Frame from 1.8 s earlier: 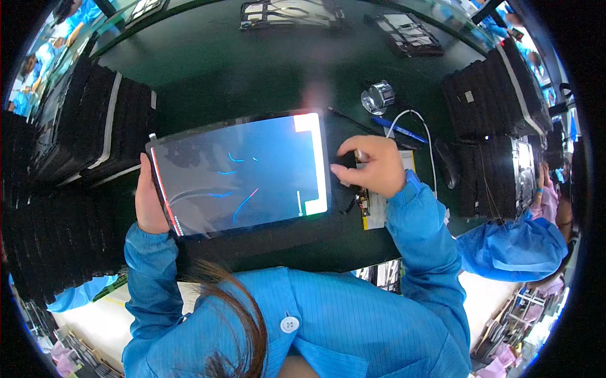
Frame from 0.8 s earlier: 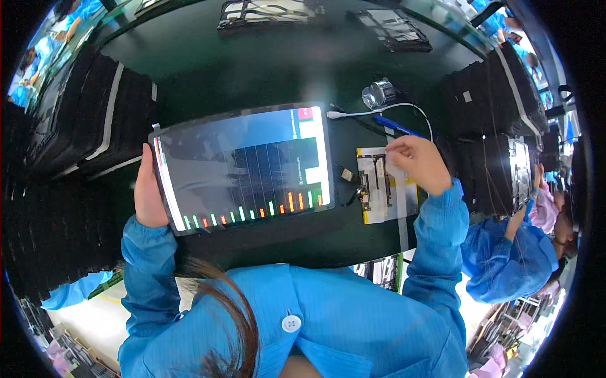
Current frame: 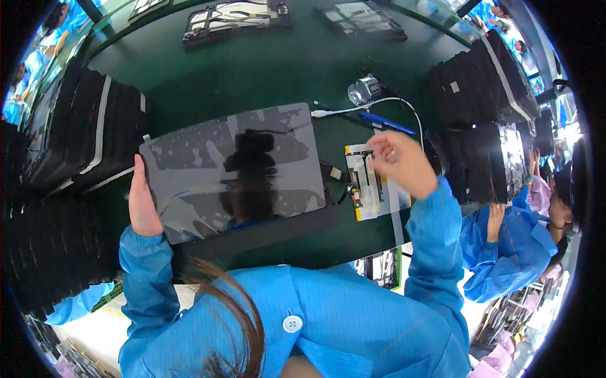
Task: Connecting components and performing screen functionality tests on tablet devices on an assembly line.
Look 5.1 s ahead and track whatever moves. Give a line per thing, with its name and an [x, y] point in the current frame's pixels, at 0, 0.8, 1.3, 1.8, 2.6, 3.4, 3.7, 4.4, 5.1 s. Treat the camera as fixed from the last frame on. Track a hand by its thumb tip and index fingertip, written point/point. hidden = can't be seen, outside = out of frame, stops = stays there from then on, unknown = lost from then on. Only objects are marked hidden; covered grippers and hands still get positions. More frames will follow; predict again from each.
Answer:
tablet screen assembly: [235, 171] [236, 171] [236, 169] [282, 246] [253, 185] [243, 171] [263, 56] outside [163, 22]
blue pen: [386, 123] [386, 123] [386, 123] [385, 123] [365, 191] [373, 181] [414, 145] hidden hidden
left hand: [138, 157]/[166, 145] [142, 153]/[172, 142] [141, 153]/[170, 141] [210, 300]/[234, 320] [158, 208]/[160, 183] [172, 201]/[170, 177] [182, 73]/[180, 66] [302, 11]/outside unknown
right hand: [372, 168]/[371, 144] [358, 187]/[357, 153] [360, 177]/[361, 144] [408, 133]/[400, 121] [326, 186]/[342, 189] [337, 173]/[350, 177] [410, 136]/[409, 119] [390, 99]/[374, 72] [101, 174]/[76, 131]

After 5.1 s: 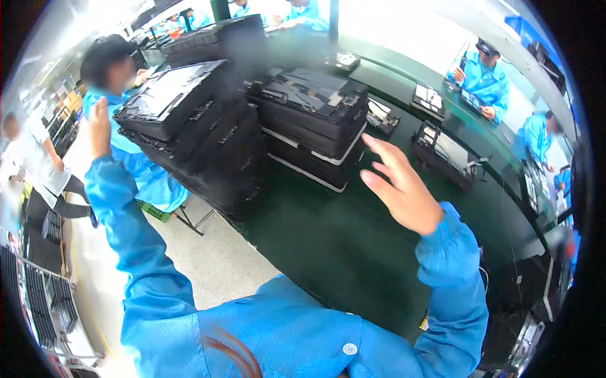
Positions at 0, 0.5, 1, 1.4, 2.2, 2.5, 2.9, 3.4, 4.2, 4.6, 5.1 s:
tablet screen assembly: [172, 91] [171, 89] [185, 100] [183, 97] [154, 63] [369, 209] [376, 266] [368, 268] [358, 274] [363, 283] [382, 251]
stack of tablets with black foam pads: [204, 146] [207, 143] [219, 153] stops
left hand: [98, 104]/[95, 99] [149, 148]/[163, 140] [169, 159]/[180, 152] [120, 118]/[140, 112] [85, 89]/[96, 87] [153, 191]/[190, 181] [322, 236]/[331, 239] [310, 220]/[310, 232] [313, 272]/[323, 274] [324, 277]/[329, 278] [358, 216]/[364, 205]
right hand: [366, 178]/[366, 139] [280, 188]/[282, 161] [289, 199]/[285, 174] [285, 109]/[279, 115] [214, 27]/[217, 37] [436, 113]/[422, 101] [446, 263]/[444, 252] [451, 270]/[449, 258] [393, 314]/[406, 280] [395, 320]/[397, 288] [460, 277]/[464, 267]

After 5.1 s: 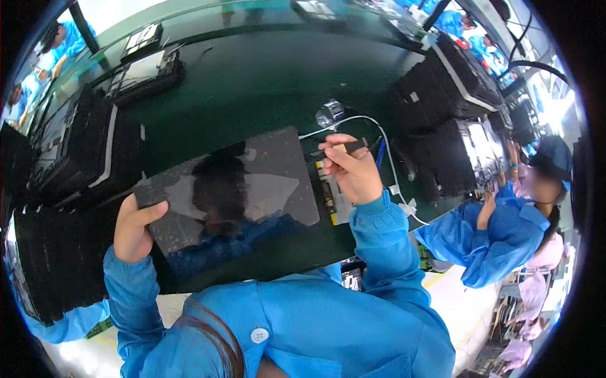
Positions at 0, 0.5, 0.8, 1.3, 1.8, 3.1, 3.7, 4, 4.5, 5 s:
tablet screen assembly: [229, 197] [235, 199] [237, 196] [243, 196] [230, 206] [224, 200] stops
left hand: [162, 204]/[166, 184] [177, 185]/[185, 176] [171, 187]/[161, 198] [255, 175]/[244, 144] [302, 209]/[308, 180] [319, 202]/[318, 198] [320, 202]/[320, 197] [326, 190]/[328, 176] [314, 193]/[315, 184] [314, 196]/[314, 188]
right hand: [331, 150]/[329, 137] [319, 149]/[318, 146] [338, 145]/[336, 140] [360, 160]/[356, 156] [356, 195]/[353, 187] [331, 197]/[332, 185] [328, 194]/[326, 182] [338, 179]/[336, 178] [339, 176]/[334, 178] [338, 179]/[331, 179]

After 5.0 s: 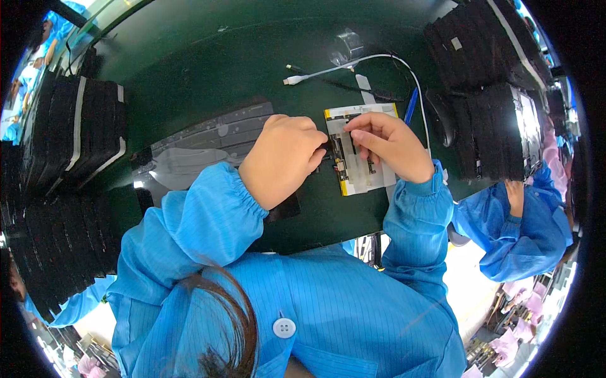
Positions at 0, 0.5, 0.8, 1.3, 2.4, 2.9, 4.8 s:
tablet screen assembly: [210, 157] [210, 157] [210, 157] [210, 157] [223, 176] [214, 170] [213, 173]
right hand: [355, 135]/[345, 132] [351, 138]/[343, 133] [342, 146]/[343, 135] [338, 142]/[346, 135] [373, 104]/[372, 104] [262, 206]/[278, 181] [245, 191]/[224, 163]

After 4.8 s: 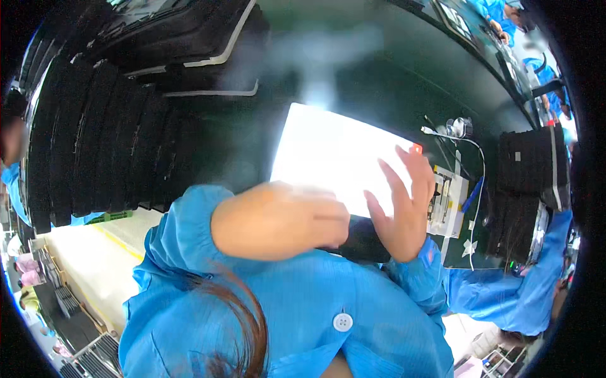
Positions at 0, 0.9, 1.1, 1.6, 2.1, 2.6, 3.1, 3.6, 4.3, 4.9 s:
tablet screen assembly: [343, 165] [351, 155] [353, 154] [355, 140] [356, 141] [347, 141] [348, 141] [352, 144] stops
left hand: [322, 244]/[329, 238] [246, 81]/[288, 85] [285, 81]/[311, 97] [285, 72]/[311, 85] [307, 103]/[313, 89] [270, 76]/[310, 80] [271, 78]/[304, 81] [269, 77]/[312, 79] [304, 99]/[315, 88] [277, 77]/[314, 85]
right hand: [375, 194]/[382, 166] [363, 228]/[358, 219] [365, 227]/[360, 218] [357, 200]/[361, 188] [420, 191]/[425, 153] [407, 106]/[407, 61] [458, 95]/[427, 80] [416, 208]/[432, 207] [429, 168]/[437, 146] [403, 182]/[395, 170]

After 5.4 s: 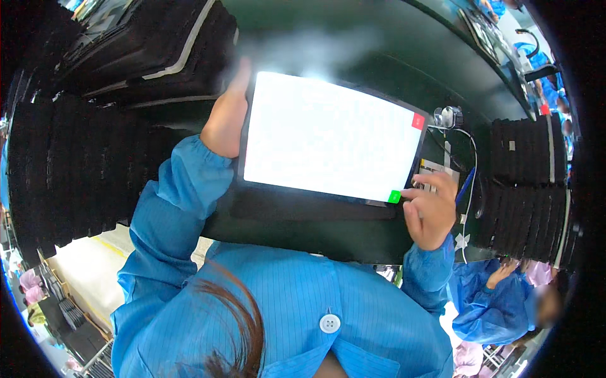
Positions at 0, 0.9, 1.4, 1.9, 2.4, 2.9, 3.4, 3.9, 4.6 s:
tablet screen assembly: [331, 138] [330, 140] [326, 143] [309, 141] [310, 141] [314, 141] stops
blue pen: [465, 186] [465, 186] [465, 186] [465, 186] [465, 186] [465, 186] [465, 186] [468, 190] [425, 107]
left hand: [245, 59]/[287, 73] [239, 64]/[284, 78] [234, 67]/[282, 83] [214, 71]/[253, 83] [214, 70]/[252, 85] [222, 70]/[265, 83] [221, 69]/[263, 85] [226, 69]/[273, 85] [227, 71]/[275, 88]
right hand: [405, 202]/[412, 202] [376, 202]/[379, 201] [410, 134]/[415, 116] [413, 174]/[412, 162] [411, 175]/[411, 163] [489, 182]/[490, 168] [480, 192]/[483, 178] [461, 204]/[472, 185] [417, 115]/[420, 108]

